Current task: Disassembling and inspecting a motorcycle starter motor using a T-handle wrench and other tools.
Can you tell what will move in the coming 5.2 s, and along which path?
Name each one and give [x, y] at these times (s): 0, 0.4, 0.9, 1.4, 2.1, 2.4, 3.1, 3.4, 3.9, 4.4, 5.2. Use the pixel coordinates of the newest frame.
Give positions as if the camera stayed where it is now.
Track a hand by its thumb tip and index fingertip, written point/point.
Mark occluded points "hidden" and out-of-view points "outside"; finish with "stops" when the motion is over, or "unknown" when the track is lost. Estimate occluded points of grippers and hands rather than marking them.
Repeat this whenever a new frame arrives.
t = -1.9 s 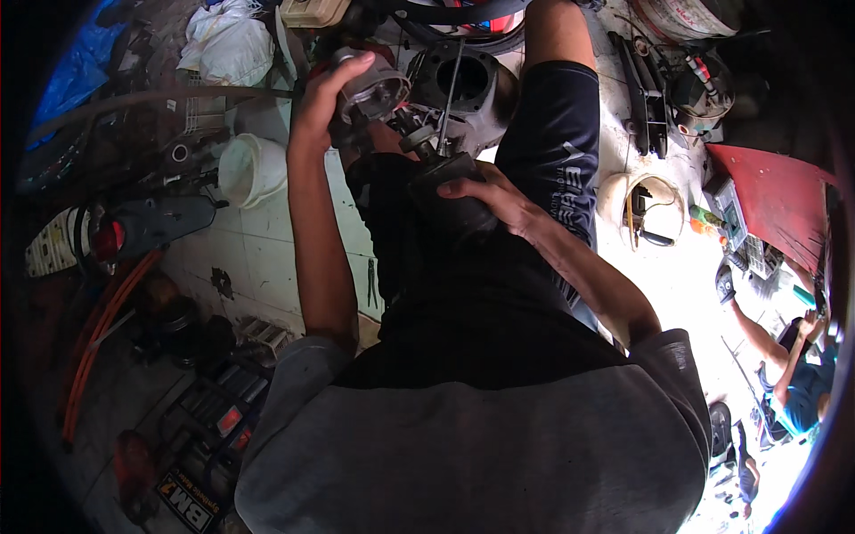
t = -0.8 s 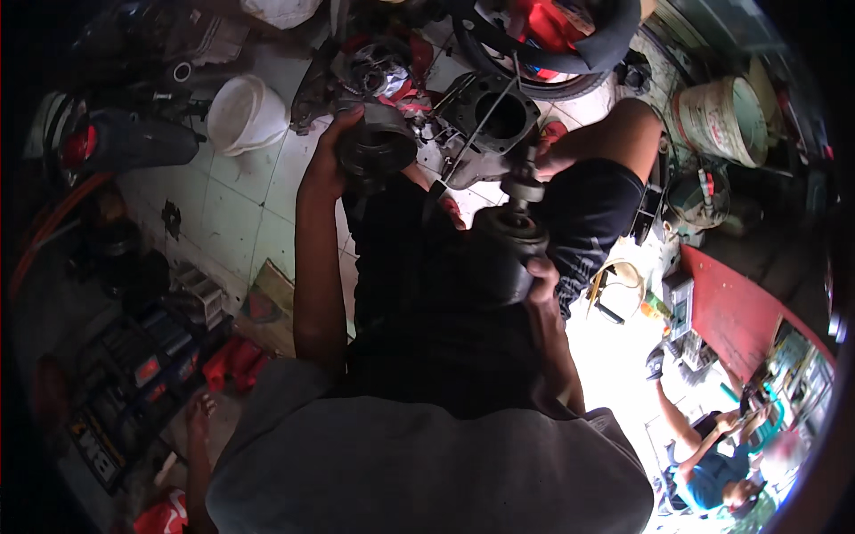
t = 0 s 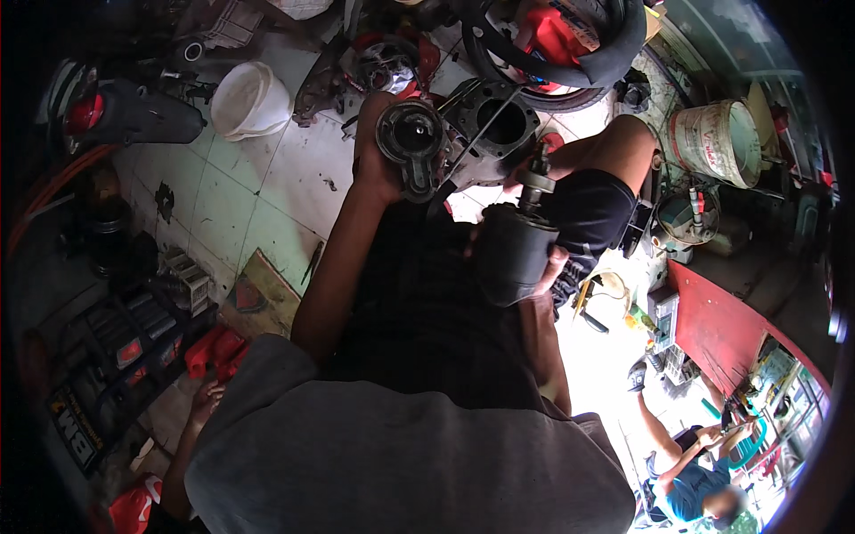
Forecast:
black cylindrical starter motor body with pinion shaft: [516, 250] [496, 250] [477, 247] [474, 245] [483, 260] [500, 282] [505, 252] [500, 256] [524, 266] [520, 246] [555, 232]
gray cast metal starter drive housing: [410, 140] [438, 148] [468, 152] [449, 150] [420, 152] [424, 146] [421, 158] [406, 162] [375, 135] [354, 146] [461, 185]
left hand: [387, 104]/[436, 113] [414, 99]/[467, 120] [455, 95]/[478, 109] [429, 98]/[455, 106] [396, 109]/[424, 115] [395, 101]/[422, 107] [381, 113]/[430, 119] [369, 116]/[418, 123] [327, 100]/[384, 96] [309, 129]/[349, 119] [478, 222]/[459, 149]
right hand: [561, 253]/[493, 209] [537, 252]/[474, 212] [503, 252]/[472, 223] [497, 250]/[469, 218] [519, 253]/[468, 225] [538, 280]/[483, 250] [557, 248]/[475, 218] [545, 249]/[472, 225] [573, 261]/[491, 239] [565, 237]/[493, 221] [594, 226]/[509, 208]

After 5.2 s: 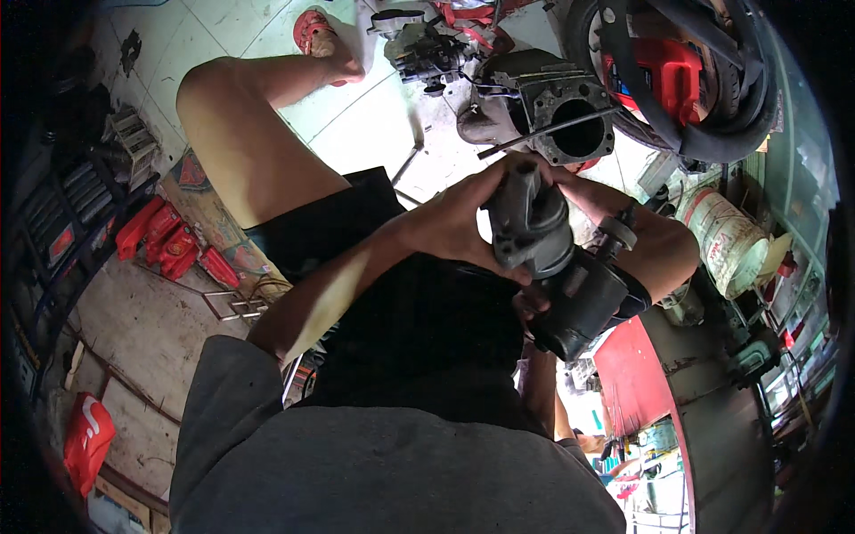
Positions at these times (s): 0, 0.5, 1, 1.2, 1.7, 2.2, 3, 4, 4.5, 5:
black cylindrical starter motor body with pinion shaft: [580, 300] [567, 281] [533, 321] [514, 337] [524, 325] [530, 307] [564, 365] [504, 294] [495, 294] [489, 297]
gray cast metal starter drive housing: [529, 222] [522, 228] [481, 258] [462, 275] [459, 269] [469, 254] [522, 313] [458, 250] [452, 254] [453, 258]
small forked shift lever: [490, 191] [490, 191] [490, 191] [490, 191] [473, 201] [465, 178] [507, 136] [518, 257] [519, 295] [514, 323]
left hand: [525, 275]/[550, 177] [487, 249]/[526, 198] [495, 226]/[481, 221] [482, 204]/[455, 207] [473, 198]/[471, 202] [466, 162]/[467, 166] [470, 103]/[515, 99] [501, 221]/[523, 205] [488, 278]/[516, 245] [464, 295]/[505, 283]
right hand: [614, 316]/[549, 246] [609, 318]/[564, 244] [597, 314]/[561, 261] [597, 292]/[556, 243] [597, 284]/[548, 240] [583, 351]/[534, 286] [564, 349]/[534, 294] [531, 316]/[514, 267] [520, 314]/[503, 263] [516, 310]/[498, 267]

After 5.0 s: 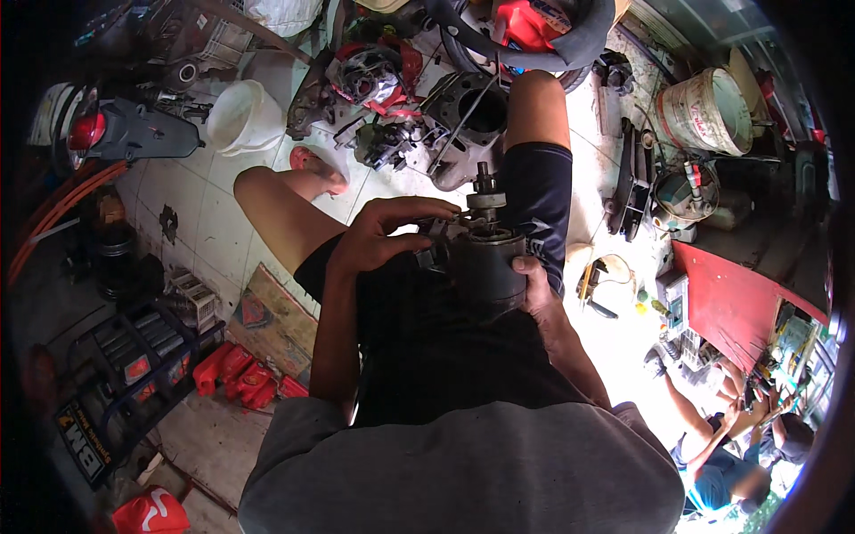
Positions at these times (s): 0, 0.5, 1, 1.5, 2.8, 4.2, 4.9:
left hand: [430, 246]/[450, 215] [453, 241]/[461, 205] [448, 238]/[452, 200] [445, 236]/[452, 203] [443, 221]/[447, 203] [447, 210]/[450, 191] [446, 217]/[451, 199]

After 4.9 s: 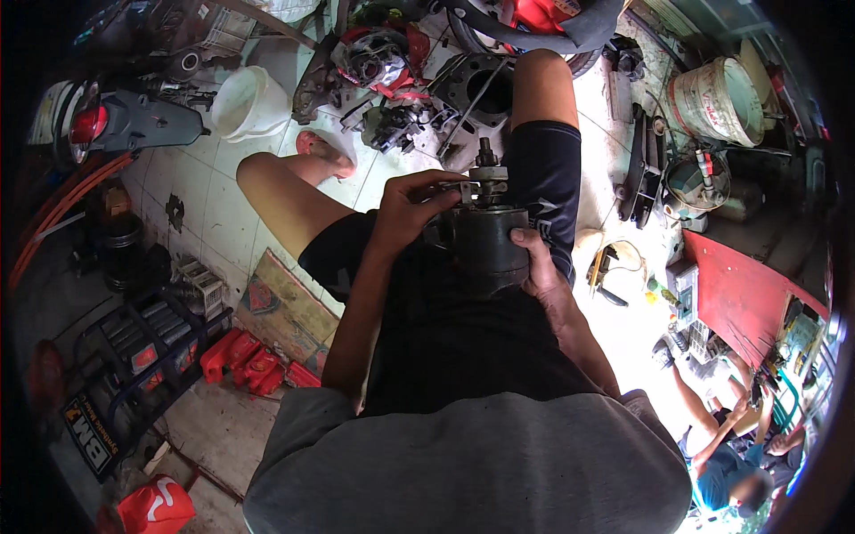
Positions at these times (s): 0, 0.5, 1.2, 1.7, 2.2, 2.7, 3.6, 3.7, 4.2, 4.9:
small forked shift lever: [466, 192] [466, 191] [465, 189] [470, 188] [473, 184] [468, 186] [464, 186] [465, 186] [461, 187] [401, 172]
left hand: [455, 198]/[461, 180] [457, 193]/[463, 175] [459, 197]/[462, 175] [459, 195]/[461, 175] [462, 192]/[462, 173] [453, 188]/[459, 175] [452, 188]/[456, 174] [453, 188]/[457, 174] [459, 199]/[462, 176] [378, 170]/[393, 166]

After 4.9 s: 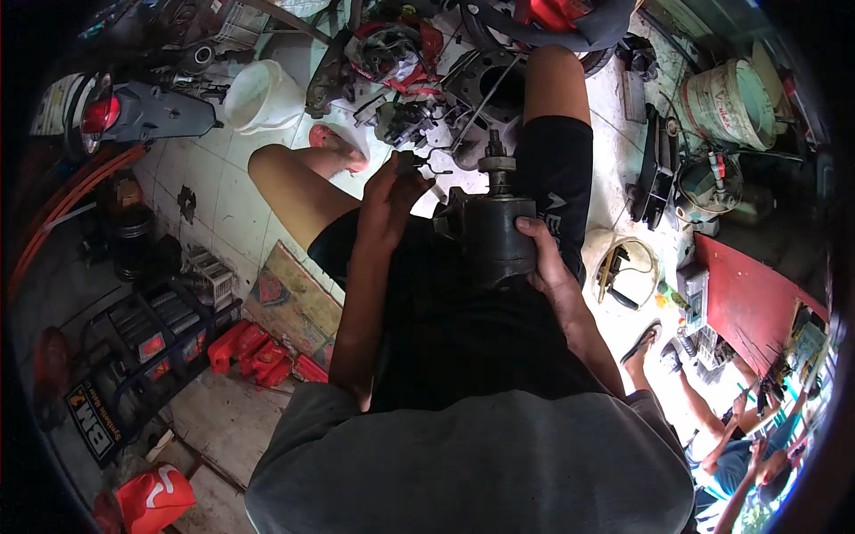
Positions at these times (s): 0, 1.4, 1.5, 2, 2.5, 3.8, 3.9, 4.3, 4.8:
black cylindrical starter motor body with pinion shaft: [500, 236] [498, 237] [498, 238] [498, 238] [494, 240] [554, 243] [565, 245] [573, 245] [575, 256]
gray cast metal starter drive housing: [449, 218] [449, 218] [449, 218] [449, 218] [448, 219] [476, 229] [488, 229] [495, 218] [436, 181]
small forked shift lever: [413, 164] [454, 152] [454, 153] [454, 153] [450, 145] [443, 171] [463, 179] [476, 159] hidden
left hand: [390, 162]/[405, 158] [440, 145]/[453, 142] [441, 144]/[454, 140] [439, 145]/[455, 142] [432, 134]/[447, 130] [418, 167]/[438, 158] [434, 172]/[455, 165] [448, 146]/[470, 154] [418, 144]/[435, 140]
right hand: [519, 220]/[495, 215] [517, 224]/[494, 215] [517, 225]/[494, 216] [515, 224]/[492, 216] [511, 227]/[489, 216] [608, 220]/[524, 206] [619, 224]/[538, 204] [626, 228]/[546, 206] [627, 234]/[538, 232]

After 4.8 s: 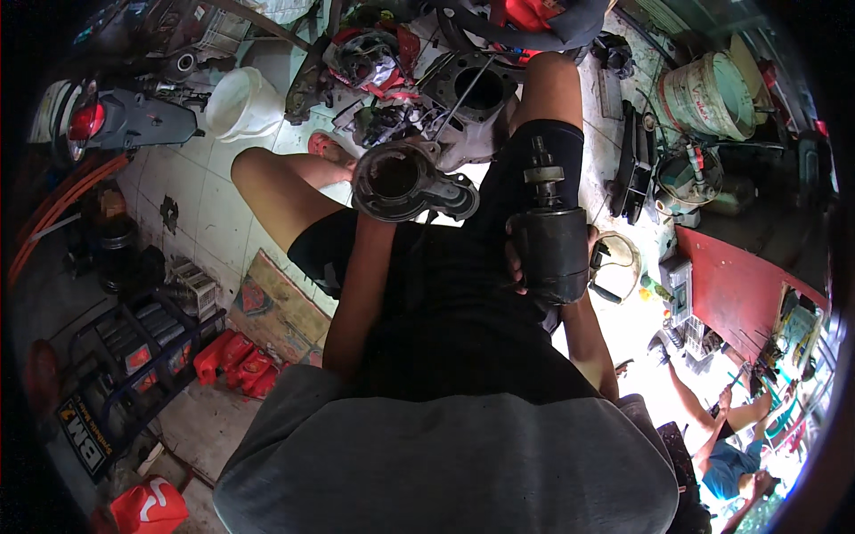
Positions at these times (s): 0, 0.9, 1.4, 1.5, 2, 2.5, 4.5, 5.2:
black cylindrical starter motor body with pinion shaft: [550, 250] [553, 226] [509, 237] [510, 240] [511, 239] [506, 238] hidden [518, 250]
gray cast metal starter drive housing: [407, 183] [389, 161] [384, 167] [388, 165] [383, 168] [387, 167] [408, 162] [423, 171]
left hand: [389, 147]/[405, 142] [339, 156]/[366, 130] [333, 136]/[353, 134] [340, 131]/[358, 131] [332, 130]/[353, 134] [352, 140]/[365, 133] [367, 136]/[386, 129] [391, 124]/[400, 131]
right hand: [602, 224]/[511, 228] [593, 194]/[505, 214] [555, 196]/[469, 228] stops

